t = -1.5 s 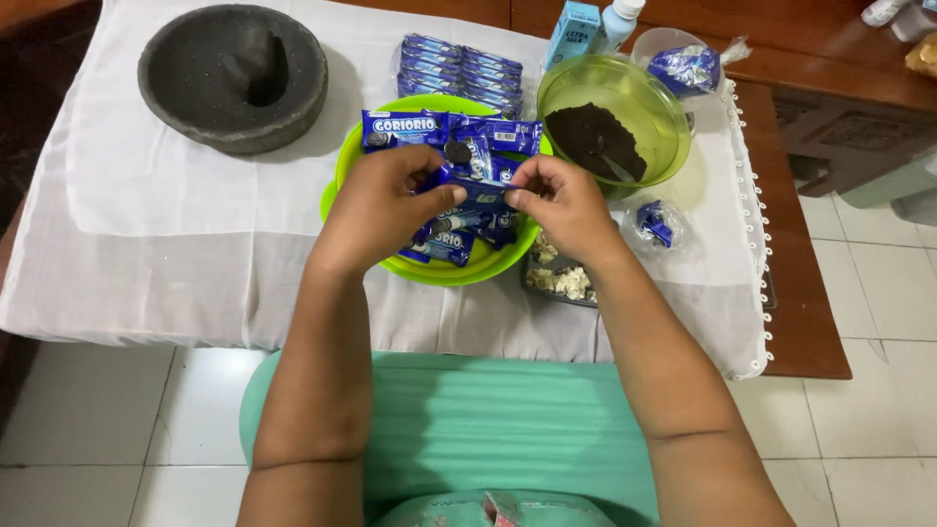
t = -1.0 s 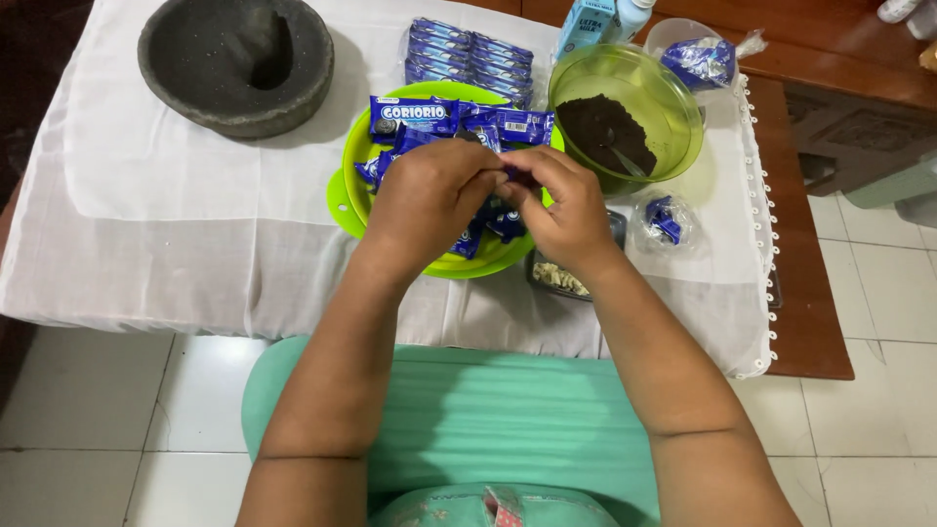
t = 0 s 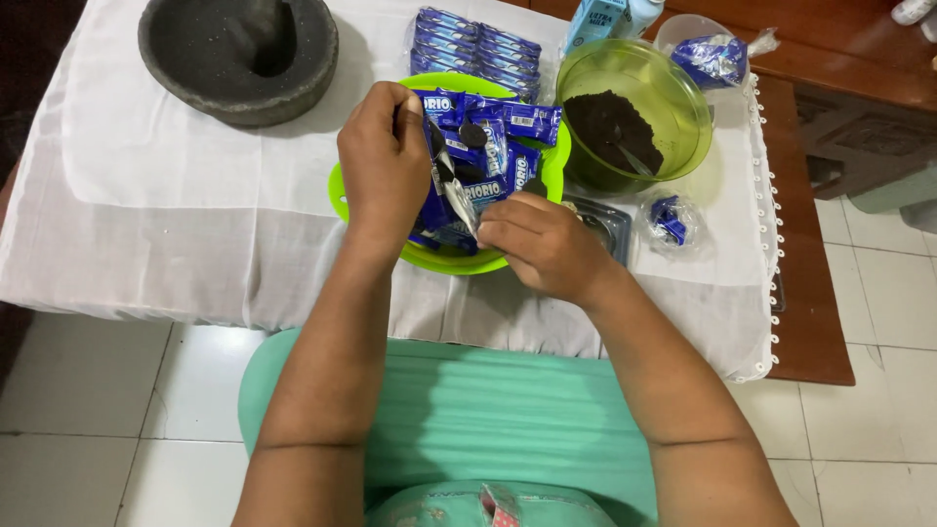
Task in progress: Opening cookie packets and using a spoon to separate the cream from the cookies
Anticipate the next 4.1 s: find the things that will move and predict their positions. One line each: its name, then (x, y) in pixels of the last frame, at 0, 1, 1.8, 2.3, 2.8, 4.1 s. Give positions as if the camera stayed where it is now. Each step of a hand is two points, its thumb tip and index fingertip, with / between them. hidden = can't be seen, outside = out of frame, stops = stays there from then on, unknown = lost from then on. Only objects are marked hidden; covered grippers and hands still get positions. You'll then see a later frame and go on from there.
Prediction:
blue Goriorio cookie packet: (451, 183) (491, 169) (681, 193) (693, 204) (671, 190) (646, 236)
clear plastic bag of wrappers: (669, 224) (669, 224) (669, 224) (674, 209) (669, 197) (670, 214)
left hand: (413, 109)/(410, 114) (428, 104)/(423, 97) (644, 189)/(641, 174) (633, 229)/(639, 235) (652, 224)/(640, 219) (642, 220)/(638, 204)
right hand: (496, 242)/(481, 235) (584, 164)/(585, 169) (695, 185)/(733, 148) (704, 210)/(710, 203) (702, 188)/(665, 201) (656, 219)/(695, 176)

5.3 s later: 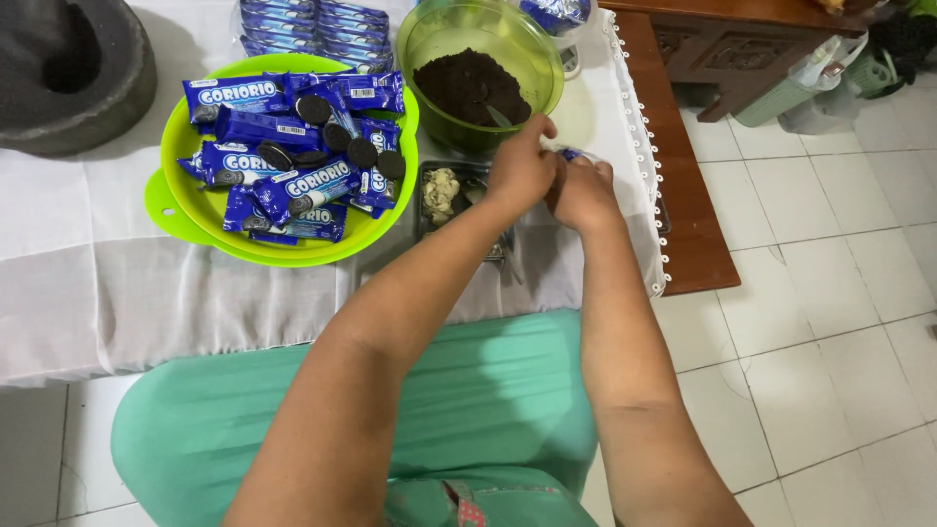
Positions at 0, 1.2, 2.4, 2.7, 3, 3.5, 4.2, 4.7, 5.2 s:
blue Goriorio cookie packet: (307, 187) (307, 187) (342, 150) (345, 142) (347, 148) (314, 155) (308, 167) (308, 146) (303, 150)
clear plastic bag of wrappers: (571, 158) (545, 165) stops
left hand: (547, 156)/(553, 141) (503, 174)/(513, 168) (307, 136)/(305, 136) (354, 150)/(363, 142) (354, 147)/(361, 156) (298, 108)/(297, 104) (235, 95)/(245, 101) (234, 99)/(257, 107) (242, 118)/(270, 120)
right hand: (552, 190)/(546, 180) (563, 156)/(563, 148) (392, 147)/(390, 127) (371, 147)/(358, 113) (382, 141)/(373, 150) (370, 202)/(353, 195) (402, 181)/(406, 185) (442, 130)/(441, 139) (451, 125)/(451, 130)

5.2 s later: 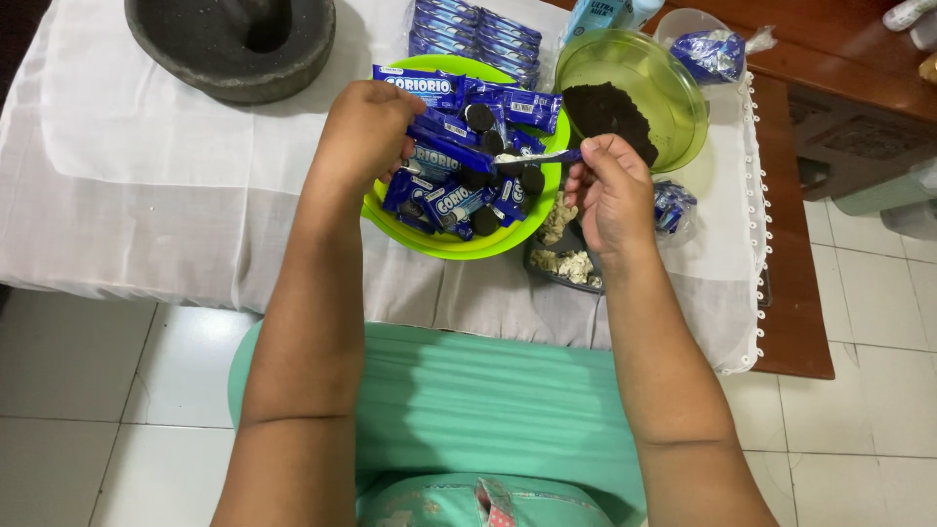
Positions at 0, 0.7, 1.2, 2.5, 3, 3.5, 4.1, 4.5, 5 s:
blue Goriorio cookie packet: (461, 146) (483, 128) (500, 139) (521, 140) (620, 178) (639, 161) (589, 123) (593, 118) (620, 126)
left hand: (407, 106)/(426, 112) (441, 116)/(429, 130) (481, 144)/(486, 102) (511, 147)/(504, 119) (583, 170)/(567, 135) (610, 187)/(614, 176) (573, 160)/(569, 174) (578, 147)/(575, 165) (596, 160)/(599, 175)
right hand: (588, 146)/(586, 151) (602, 140)/(600, 147) (549, 172)/(554, 166) (562, 174)/(565, 145) (595, 202)/(599, 201) (598, 197)/(609, 197) (594, 186)/(594, 178) (614, 189)/(614, 187) (607, 202)/(609, 200)

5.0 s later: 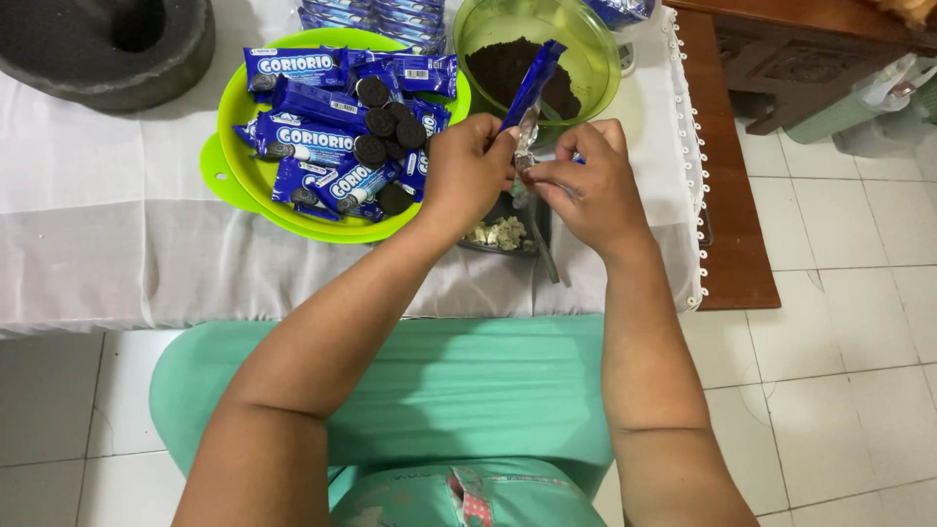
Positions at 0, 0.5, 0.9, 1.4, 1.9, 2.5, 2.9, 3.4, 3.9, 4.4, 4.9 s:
blue Goriorio cookie packet: (531, 97) (531, 88) (597, 145) (623, 158) (599, 160) (606, 149) (597, 165) (599, 176) (588, 177) hidden hidden
clear plastic bag of wrappers: (597, 166) (597, 166) (597, 166) (597, 166) (602, 149) (607, 143) (601, 144) (603, 149) (594, 159) (594, 161) (594, 153)
left hand: (512, 136)/(518, 150) (510, 124)/(518, 131) (554, 144)/(565, 139) (589, 163)/(599, 153) (569, 175)/(585, 170) (599, 193)/(610, 181) (585, 178)/(588, 150) (587, 175)/(592, 171) (568, 155)/(573, 151) (582, 172)/(597, 155) (572, 167)/(586, 144)
right hand: (530, 178)/(530, 175) (549, 159)/(565, 147) (597, 144)/(595, 129) (628, 159)/(641, 144) (614, 171)/(611, 162) (616, 150)/(616, 144) (600, 154)/(606, 150) (605, 166)/(617, 157) (600, 160)/(599, 159) (607, 160)/(605, 163) (608, 170)/(607, 151)

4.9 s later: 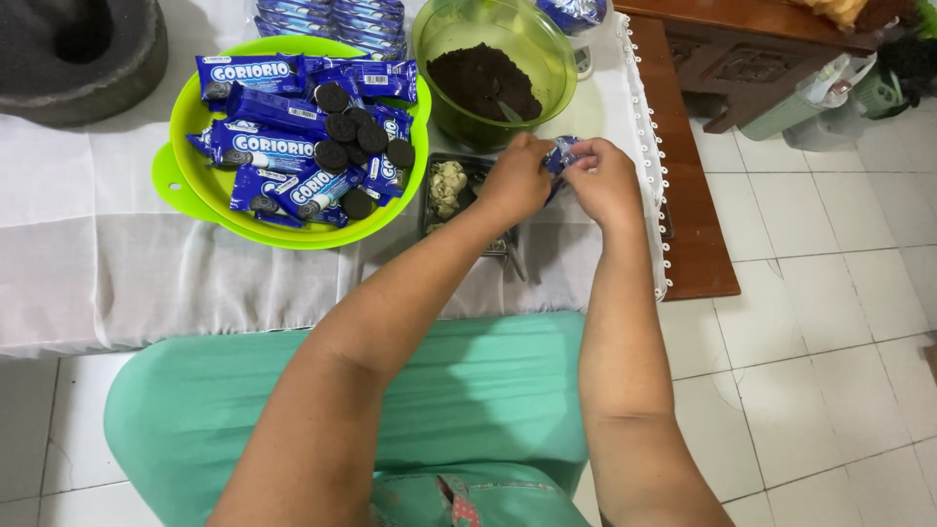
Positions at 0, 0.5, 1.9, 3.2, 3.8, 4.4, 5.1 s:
blue Goriorio cookie packet: (316, 190) (316, 190) (353, 128) (272, 160) (344, 169) (186, 86) (250, 228)
blue Goriorio cookie packet: hidden hidden (290, 224) (290, 224) (290, 224) (290, 224) (332, 186)
clear plastic bag of wrappers: (561, 158) (548, 167) (531, 186) stops
left hand: (541, 172)/(553, 150) (492, 193)/(495, 160) (345, 132)/(349, 124) (213, 77)/(223, 93) (279, 127)/(298, 126) (140, 41)/(122, 54) (214, 57)/(175, 28)
right hand: (576, 174)/(575, 155) (569, 154)/(574, 146) (382, 145)/(383, 94) (423, 217)/(424, 215) (484, 120)/(486, 123) (369, 202)/(382, 173) (377, 185)/(371, 179)

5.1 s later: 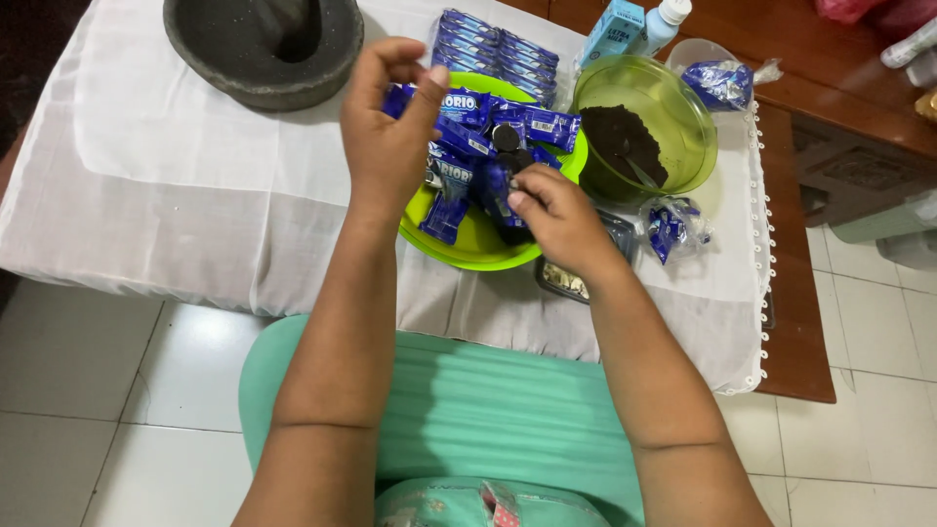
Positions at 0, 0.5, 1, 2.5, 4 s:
blue Goriorio cookie packet: (501, 193) (527, 160) (544, 162) (472, 189) (531, 182)
left hand: (442, 76)/(421, 50) (505, 132)/(508, 131) (524, 170)/(528, 170) (419, 95)/(419, 110) (494, 139)/(513, 131)
right hand: (516, 201)/(510, 194) (516, 197)/(523, 171) (542, 170)/(540, 157) (529, 271)/(529, 269) (586, 187)/(591, 191)

